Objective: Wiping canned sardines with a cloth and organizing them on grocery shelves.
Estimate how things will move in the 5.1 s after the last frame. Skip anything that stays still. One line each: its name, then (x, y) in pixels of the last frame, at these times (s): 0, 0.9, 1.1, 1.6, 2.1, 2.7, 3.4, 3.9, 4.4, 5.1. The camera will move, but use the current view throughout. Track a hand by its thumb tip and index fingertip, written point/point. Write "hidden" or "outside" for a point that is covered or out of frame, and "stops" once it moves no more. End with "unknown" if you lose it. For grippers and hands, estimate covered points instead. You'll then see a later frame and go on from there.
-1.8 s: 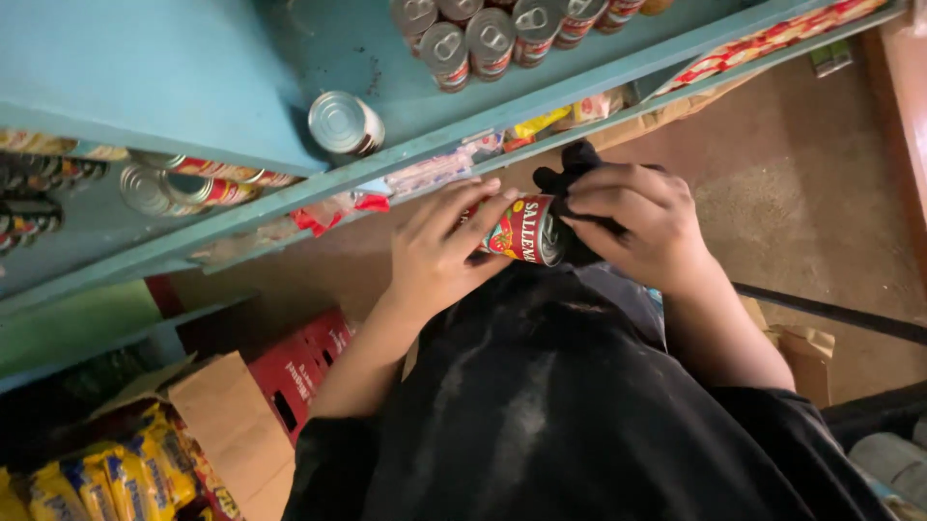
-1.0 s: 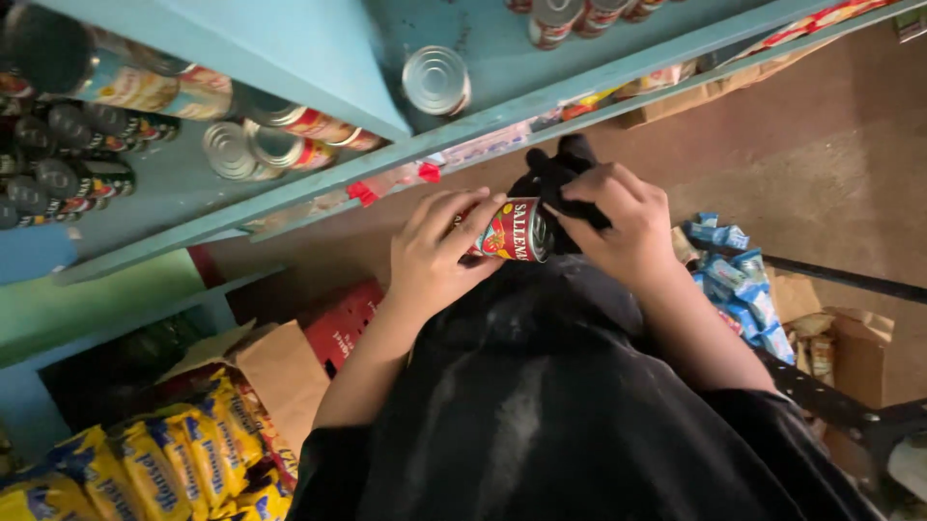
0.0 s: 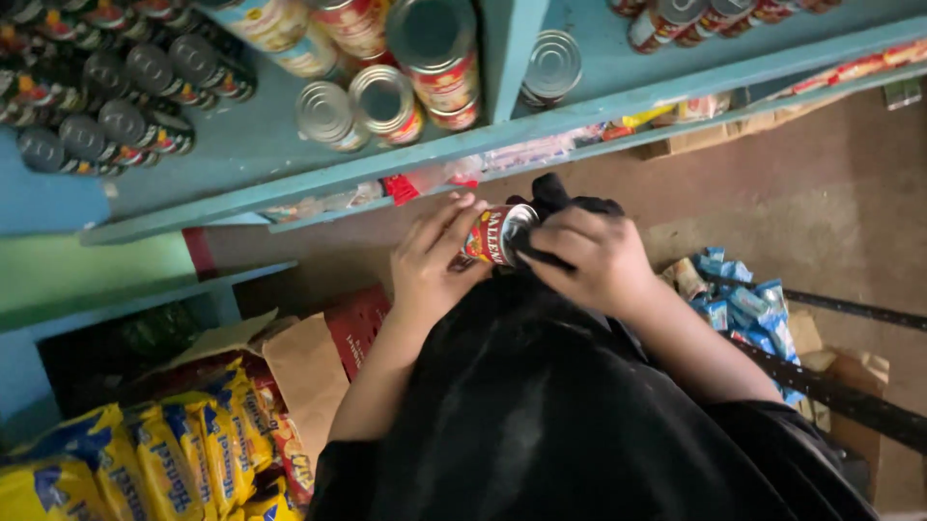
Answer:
red sardine can: (494, 234) (500, 265) (498, 268) (492, 280) (483, 284) (484, 287) (485, 283) (483, 286) (483, 286) (488, 295)
black cloth: (558, 217) (553, 238) (557, 238) (539, 261) (532, 262) (547, 251) (552, 268) (539, 270) (534, 272) (543, 283)
left hand: (498, 251)/(485, 207) (507, 277)/(496, 237) (503, 278)/(496, 240) (500, 286)/(492, 253) (490, 294)/(483, 259) (492, 298)/(482, 258) (496, 301)/(472, 250) (494, 298)/(476, 253) (494, 295)/(477, 255) (505, 333)/(485, 266)
right hand: (530, 247)/(535, 236) (546, 254)/(549, 246) (535, 276)/(536, 270) (528, 289)/(532, 278) (518, 300)/(521, 288) (528, 293)/(527, 279) (556, 269)/(557, 258) (530, 306)/(519, 296) (527, 294)/(523, 285) (536, 293)/(530, 281)

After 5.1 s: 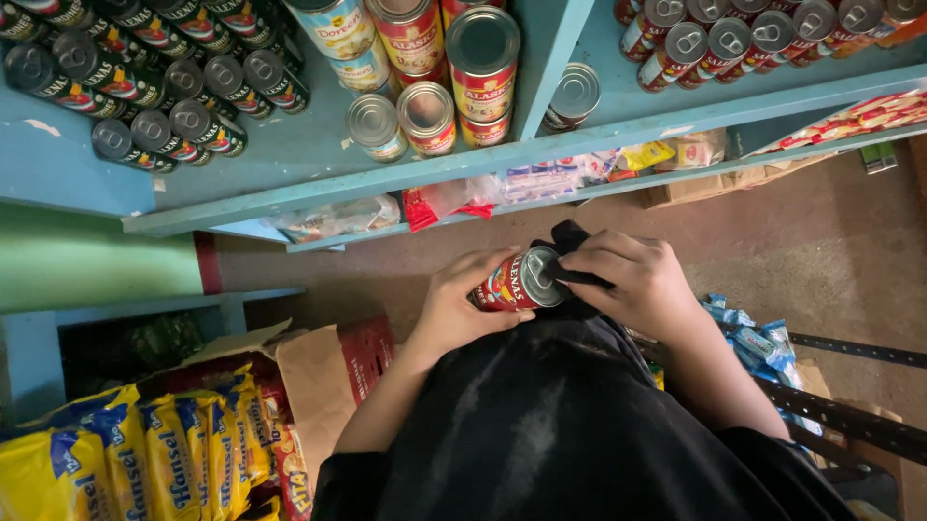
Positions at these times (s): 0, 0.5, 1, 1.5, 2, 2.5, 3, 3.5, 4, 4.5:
red sardine can: (519, 281) (520, 279) (508, 273) (504, 267) (536, 268) (619, 215) (697, 191) (748, 187) (778, 176) (795, 178)
black cloth: (575, 265) (566, 265) (558, 271) (561, 272) (590, 265) (674, 227) (750, 194) (804, 193) (817, 201) (835, 195)
left hand: (532, 319)/(518, 252) (533, 314)/(520, 250) (516, 294)/(507, 246) (511, 281)/(503, 238) (544, 282)/(542, 237) (625, 235)/(632, 184) (696, 214)/(713, 162) (730, 212)/(757, 155) (757, 201)/(790, 142) (785, 204)/(806, 143)
right hand: (567, 274)/(563, 263) (558, 288)/(555, 279) (544, 280)/(547, 266) (544, 274)/(547, 261) (575, 268)/(583, 252) (654, 228)/(663, 216) (739, 197)/(743, 182) (792, 186)/(798, 167) (812, 192)/(820, 174) (828, 188)/(836, 170)

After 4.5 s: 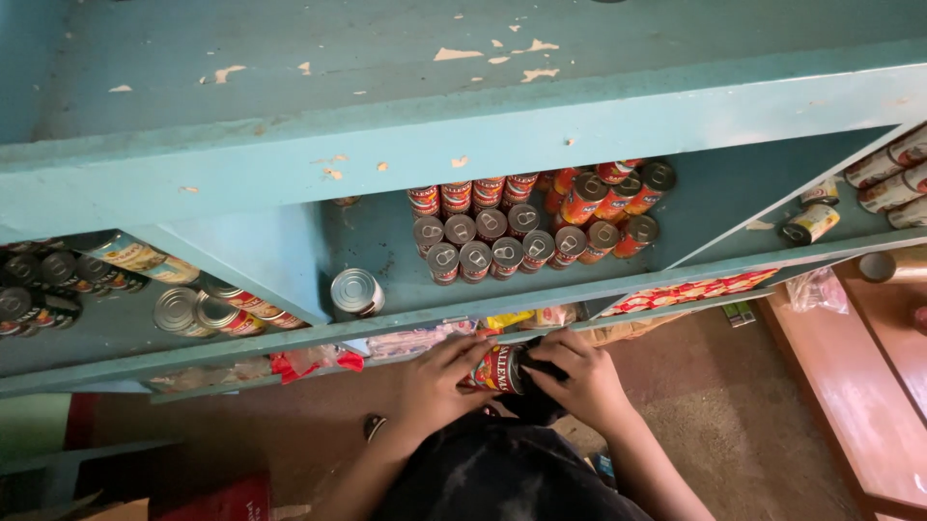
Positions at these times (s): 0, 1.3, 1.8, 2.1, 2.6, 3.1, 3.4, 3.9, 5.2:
red sardine can: (494, 368) (519, 371) (523, 369) (518, 366) (518, 367) (530, 388) (516, 365) stops
black cloth: (536, 381) (558, 383) (558, 381) (554, 391) (562, 383) (568, 389) (554, 392) (562, 387) (554, 394)
left hand: (495, 389)/(491, 340) (517, 389)/(522, 343) (519, 388)/(523, 342) (518, 387)/(518, 339) (520, 393)/(516, 341) (539, 417)/(527, 361) (509, 384)/(509, 340) (516, 395)/(511, 349) (518, 393)/(515, 342)
right hand: (532, 373)/(533, 359) (550, 378)/(555, 363) (556, 370)/(558, 356) (553, 381)/(549, 367) (559, 363)/(562, 354) (561, 376)/(560, 365) (551, 385)/(552, 376) (553, 370)/(557, 359) (552, 375)/(551, 364)

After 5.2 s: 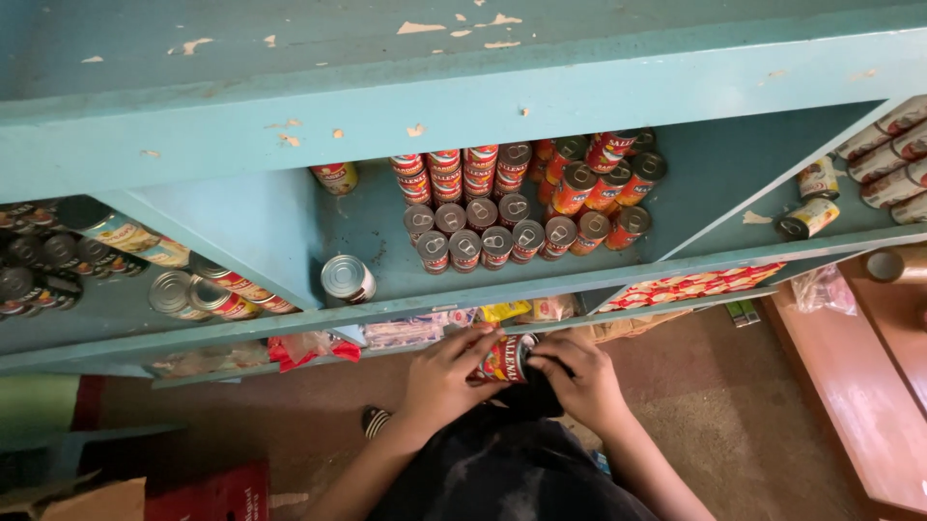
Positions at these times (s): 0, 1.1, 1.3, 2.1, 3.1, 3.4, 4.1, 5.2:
red sardine can: (500, 359) (498, 365) (493, 360) (492, 355) (499, 367) (494, 360) (444, 356) (402, 379)
black cloth: (537, 384) (539, 379) (531, 385) (533, 381) (539, 384) (537, 380) (483, 373) (434, 405)
left hand: (501, 381)/(499, 331) (495, 386)/(494, 338) (498, 385)/(493, 335) (489, 378)/(487, 332) (493, 385)/(498, 338) (502, 376)/(496, 337) (446, 369)/(441, 332) (408, 393)/(397, 357)
right hand: (536, 365)/(535, 353) (534, 355)/(536, 346) (525, 374)/(526, 363) (531, 369)/(529, 356) (534, 368)/(533, 353) (530, 365)/(528, 353) (477, 367)/(474, 355) (420, 394)/(416, 386)

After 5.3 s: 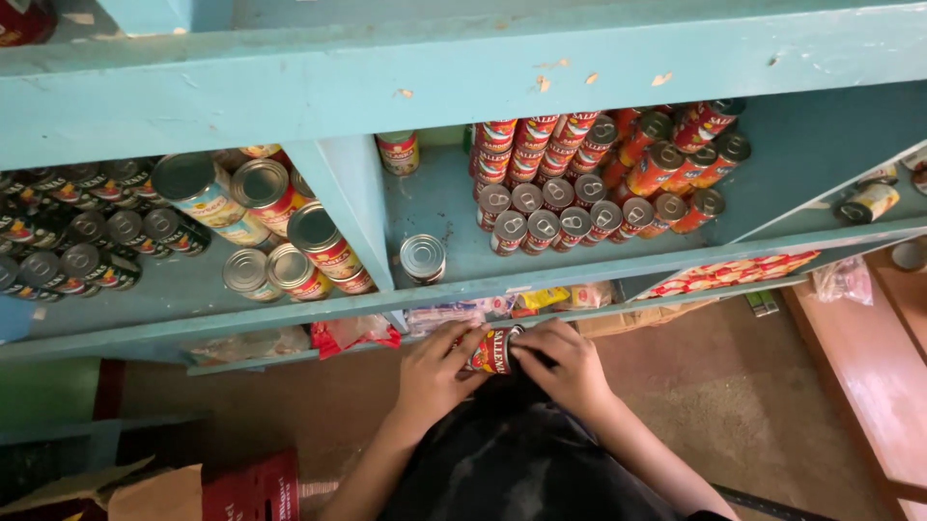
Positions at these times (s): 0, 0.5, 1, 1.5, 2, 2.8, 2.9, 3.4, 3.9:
red sardine can: (490, 350) (506, 339) (512, 336) (504, 333) (506, 334) (511, 337) (513, 340) (509, 337) (514, 344)
black cloth: (529, 368) (547, 351) (554, 344) (547, 345) (545, 357) (550, 357) (554, 357) (550, 357) (558, 354)
left hand: (494, 365)/(492, 328) (509, 346)/(509, 314) (512, 354)/(515, 310) (500, 351)/(501, 310) (500, 355)/(501, 310) (504, 357)/(507, 314) (505, 361)/(509, 315) (499, 355)/(508, 310) (508, 362)/(513, 318)
right hand: (517, 353)/(515, 345) (537, 330)/(539, 320) (544, 333)/(546, 321) (538, 334)/(540, 322) (537, 345)/(538, 333) (542, 351)/(545, 338) (543, 352)/(544, 339) (539, 350)/(541, 338) (548, 346)/(550, 333)

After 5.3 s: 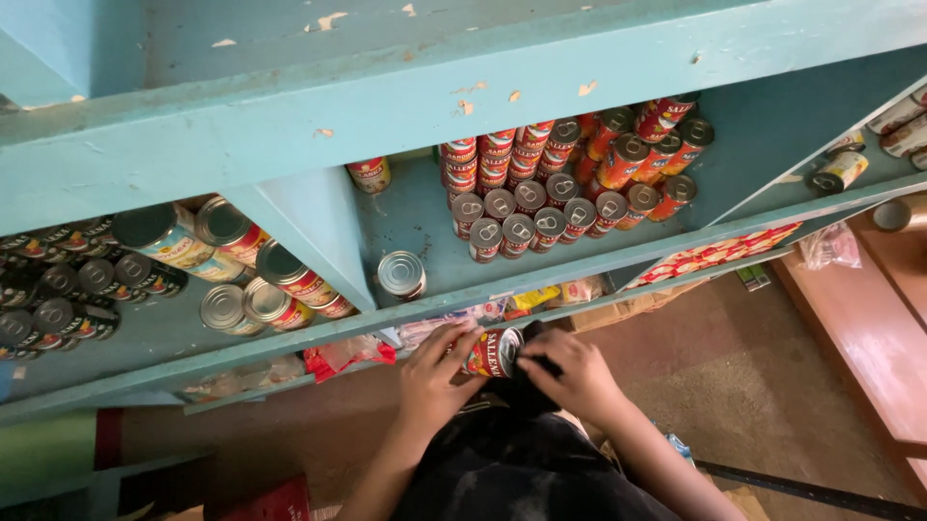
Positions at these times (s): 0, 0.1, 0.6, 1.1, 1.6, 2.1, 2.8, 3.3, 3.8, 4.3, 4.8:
red sardine can: (490, 353) (494, 358) (494, 361) (494, 360) (494, 369) (500, 367) (500, 361) (500, 369) (502, 368) (499, 365) (496, 366)
left hand: (484, 372)/(482, 331) (486, 377)/(487, 333) (488, 380)/(486, 336) (489, 381)/(488, 339) (489, 387)/(489, 341) (496, 386)/(496, 342) (500, 387)/(494, 333) (498, 389)/(500, 341) (507, 393)/(504, 340) (494, 387)/(494, 339) (489, 384)/(490, 340)

